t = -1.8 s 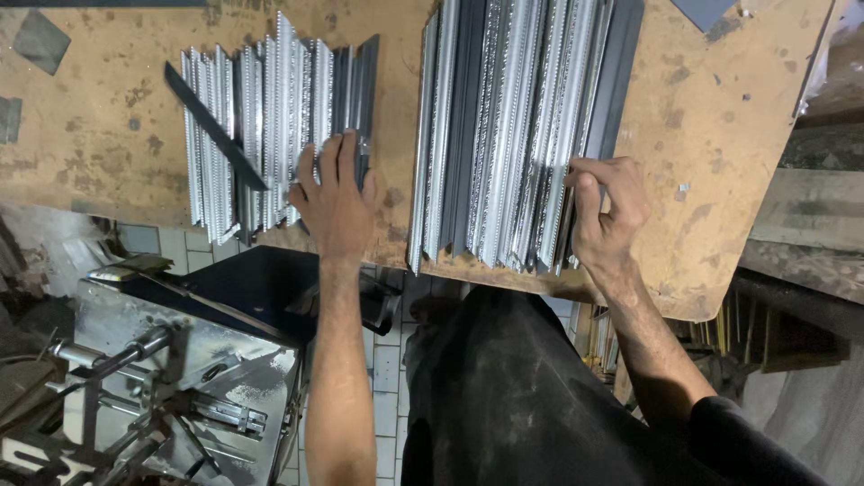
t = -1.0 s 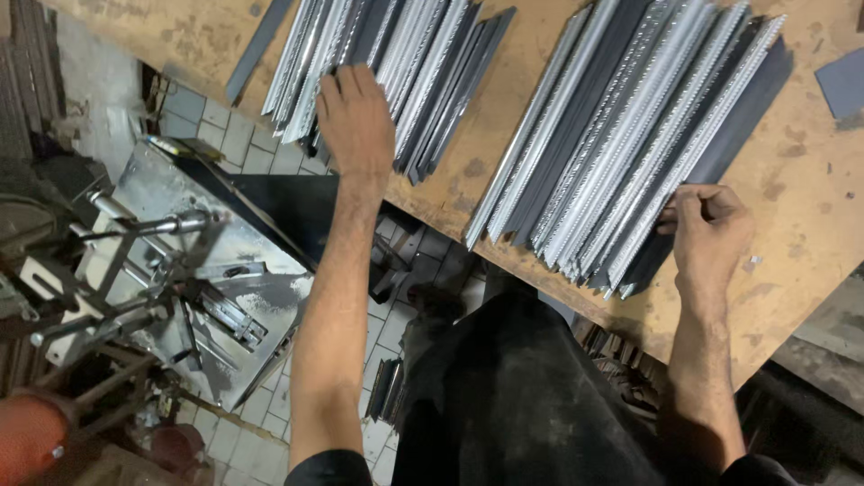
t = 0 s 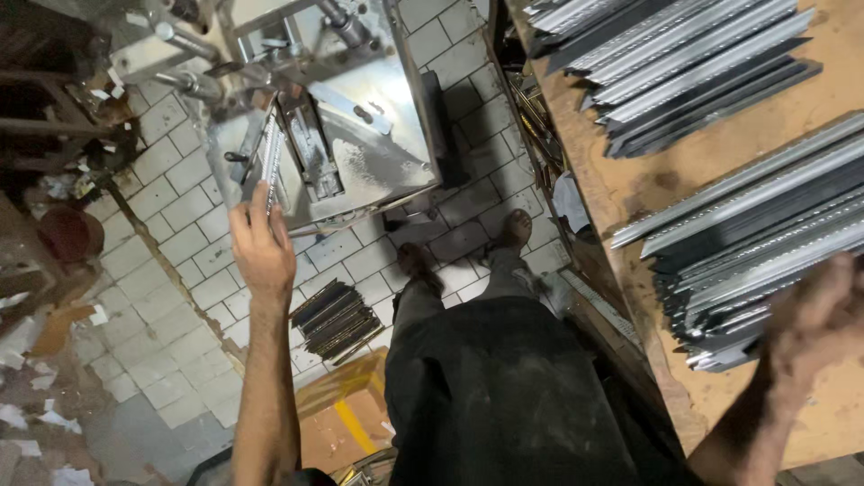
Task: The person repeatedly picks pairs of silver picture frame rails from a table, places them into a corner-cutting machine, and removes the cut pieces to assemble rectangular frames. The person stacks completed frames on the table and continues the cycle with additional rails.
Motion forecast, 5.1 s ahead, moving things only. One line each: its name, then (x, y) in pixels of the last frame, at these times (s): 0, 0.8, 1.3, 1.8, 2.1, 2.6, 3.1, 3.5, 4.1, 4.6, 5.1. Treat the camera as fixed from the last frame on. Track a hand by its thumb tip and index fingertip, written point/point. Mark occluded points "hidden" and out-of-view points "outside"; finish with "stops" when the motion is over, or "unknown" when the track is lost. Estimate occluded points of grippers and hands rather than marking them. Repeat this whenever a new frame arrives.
short silver frame rail: (271, 162) (284, 140) (284, 141) (288, 144) (295, 141) (289, 142) (289, 148) hidden hidden hidden hidden
long silver frame rail: (810, 277) (396, 147) (394, 145) (419, 147) (409, 143) (406, 143) (398, 142) (767, 186) (776, 124) stops
long silver frame rail: hidden hidden hidden hidden hidden hidden hidden hidden hidden outside (759, 410)
left hand: (284, 213)/(271, 189) (290, 158)/(275, 141) (291, 160)/(278, 142) (294, 147)/(282, 132) (301, 156)/(290, 140) (296, 153)/(287, 135) (295, 157)/(286, 144) (279, 261)/(266, 247) (615, 59)/(602, 15) (627, 41)/(620, 14) (703, 47)/outside
right hand: (806, 274)/(839, 247) (357, 138)/(349, 117) (357, 132)/(347, 113) (353, 127)/(361, 118) (362, 127)/(367, 124) (360, 128)/(364, 118) (396, 170)/(385, 124) (708, 251)/(748, 225) (809, 280)/(818, 298) outside (754, 421)/(761, 409)

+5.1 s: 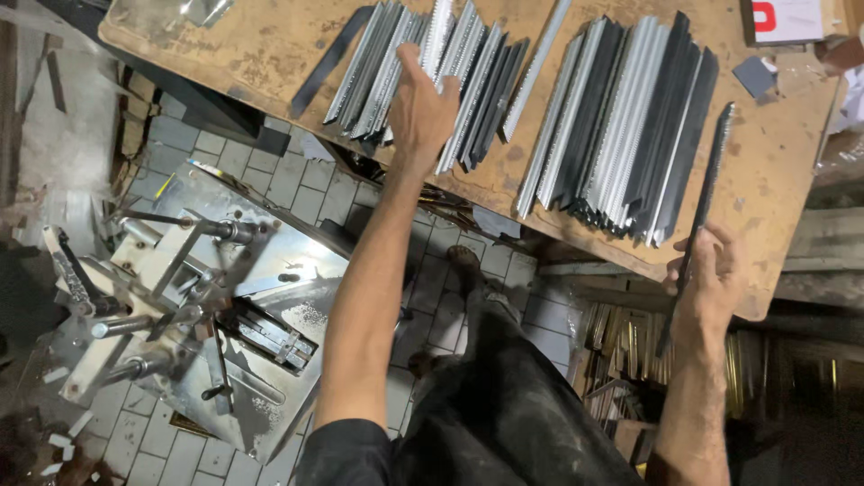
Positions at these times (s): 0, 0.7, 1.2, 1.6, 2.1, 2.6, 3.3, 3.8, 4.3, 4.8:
long silver frame rail: (536, 68) (536, 68) (536, 68) (536, 68) (536, 68) (536, 68) (536, 68) (549, 114) (487, 217) (405, 353)
short silver frame rail: (435, 47) (240, 357) (239, 345) (238, 343) (246, 347) (248, 341) (348, 353) (351, 383) outside (332, 482)
long silver frame rail: (697, 227) (348, 290) (323, 276) (322, 270) (322, 274) (326, 270) hidden hidden (254, 438) (252, 387)
left hand: (449, 78)/(418, 51) (259, 368)/(244, 364) (255, 352)/(236, 348) (252, 344)/(235, 342) (257, 350)/(241, 346) (258, 346)/(246, 343) (310, 422)/(305, 413) (333, 446)/(301, 426) (262, 459)/(241, 450) (264, 387)/(246, 372)
right hand: (701, 235)/(698, 225) (340, 300)/(319, 291) (294, 289)/(276, 282) (289, 284)/(275, 278) (285, 292)/(274, 284) (295, 286)/(278, 280) (387, 271)/(374, 248) (555, 15)/outside unknown

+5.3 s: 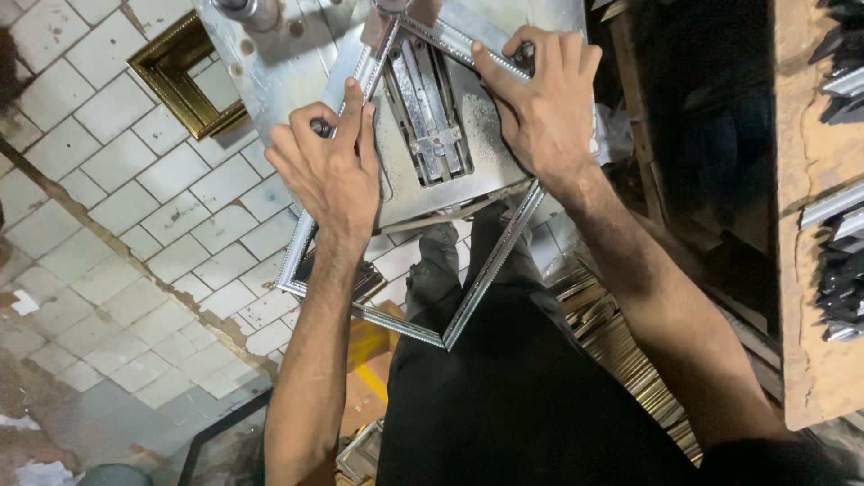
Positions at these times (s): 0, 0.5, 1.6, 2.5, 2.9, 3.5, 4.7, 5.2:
short silver frame rail: (486, 61) (492, 54) (346, 295) (337, 317) (379, 321) (362, 312) (363, 304) (375, 193)
long silver frame rail: (506, 240) (510, 256) (336, 157) (345, 209) (345, 186) (336, 158) (341, 159) (557, 59)
short silver frame rail: (365, 315) (367, 310) (499, 65) (504, 113) (487, 62) (482, 55) (488, 59) (713, 144)
long silver frame rail: (337, 151) (338, 146) (500, 232) (489, 271) (519, 242) (509, 234) (500, 226) (531, 253)
left hand: (370, 113)/(353, 88) (375, 93)/(353, 71) (408, 307)/(379, 302) (438, 52)/(425, 60) (372, 140)/(356, 119) (370, 98)/(350, 74) (359, 116)/(276, 93) (401, 224)/(319, 242)
right hand: (503, 85)/(482, 56) (489, 69)/(480, 44) (506, 92)/(506, 26) (500, 137)/(497, 47) (496, 92)/(501, 71) (493, 77)/(480, 51) (476, 79)/(477, 44) (597, 249)/(588, 232)

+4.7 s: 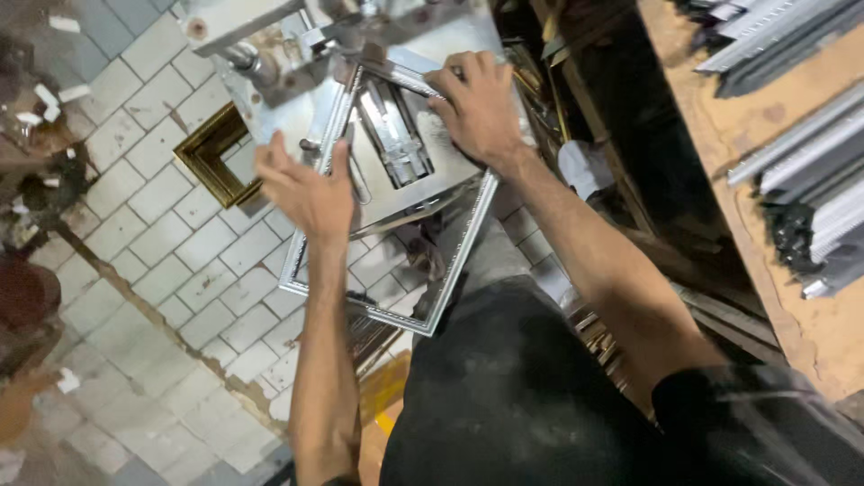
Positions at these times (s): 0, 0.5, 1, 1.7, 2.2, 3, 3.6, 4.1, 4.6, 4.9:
short silver frame rail: (358, 309) (354, 199) hidden hidden hidden hidden hidden hidden hidden hidden
long silver frame rail: (324, 173) (453, 75) hidden hidden hidden hidden hidden hidden hidden hidden
short silver frame rail: (439, 94) (637, 135) hidden hidden hidden hidden hidden hidden hidden hidden
long silver frame rail: (473, 229) (501, 248) hidden hidden hidden hidden hidden hidden hidden hidden
short silver frame rail: hidden hidden hidden (528, 65) (324, 128) (334, 123) (337, 130) (331, 115) (326, 127) (329, 127)
long silver frame rail: hidden hidden hidden hidden (484, 139) (469, 109) (477, 115) (463, 102) stops
left hand: (344, 151)/(276, 137) (362, 200)/(294, 206) (717, 17)/outside (500, 121)/(502, 89) (337, 148)/(321, 134) (345, 131)/(327, 117) (349, 134)/(335, 115) (342, 124)/(326, 104) (367, 166)/(371, 153) (370, 176)/(377, 160)
right hand: (433, 112)/(429, 86) (562, 240)/(549, 224) outside outside (465, 140)/(457, 116) (427, 99)/(420, 84) (426, 102)/(420, 86) (416, 98)/(411, 74) (415, 149)/(412, 134) (430, 155)/(418, 144)

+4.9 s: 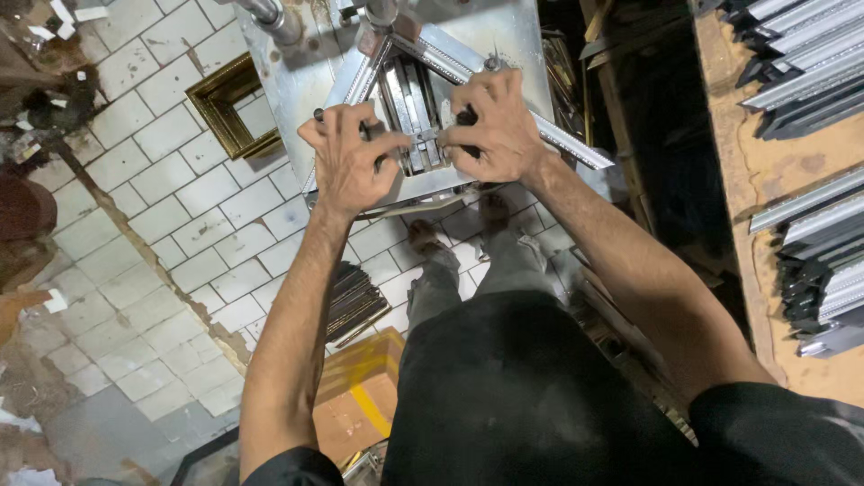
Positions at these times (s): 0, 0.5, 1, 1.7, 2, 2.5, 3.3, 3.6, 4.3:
short silver frame rail: (354, 101) (354, 107) (353, 106) (349, 120) (349, 120) (349, 120) (357, 103) (356, 98) hidden
long silver frame rail: (502, 101) (506, 103) (505, 96) (513, 100) (513, 100) (513, 100) (505, 103) (505, 98) outside
left hand: (389, 159)/(398, 144) (368, 122)/(369, 100) (394, 130)/(386, 115) (418, 166)/(406, 141) (418, 169)/(407, 147) (423, 165)/(404, 130) (367, 127)/(357, 107) (361, 114)/(351, 92) (542, 216)/(541, 196)
right hand: (454, 147)/(444, 133) (466, 106)/(455, 83) (458, 116)/(448, 97) (421, 133)/(425, 119) (416, 108)/(417, 81) (412, 102)/(414, 73) (482, 107)/(470, 79) (476, 102)/(473, 53) outside

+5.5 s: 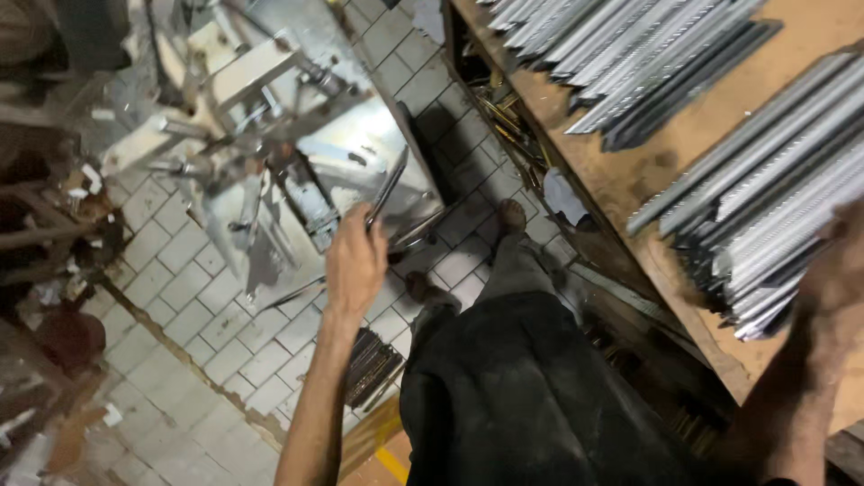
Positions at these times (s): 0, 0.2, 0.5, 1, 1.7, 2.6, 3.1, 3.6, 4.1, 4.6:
long silver frame rail: hidden hidden hidden hidden hidden outside (684, 169) (507, 237) (377, 286) (366, 279)
short silver frame rail: (383, 196) (282, 231) (284, 195) (286, 203) (289, 199) hidden hidden (317, 408) (306, 359) (294, 362)
long silver frame rail: hidden (464, 211) (420, 197) (395, 181) (399, 176) (402, 294) (348, 278) (264, 269) (267, 246) (271, 247)
left hand: (378, 219)/(364, 200) (293, 258)/(279, 242) (297, 206)/(279, 193) (297, 213)/(280, 200) (298, 207)/(287, 197) (362, 292)/(362, 276) (317, 299)/(304, 286) (258, 313)/(233, 297) (281, 254)/(269, 231) (289, 217)/(275, 200)
right hand: (775, 215)/(791, 206) (443, 222)/(438, 207) (406, 201)/(383, 177) (372, 180)/(354, 167) (366, 172)/(360, 160) (431, 299)/(427, 262) unknown

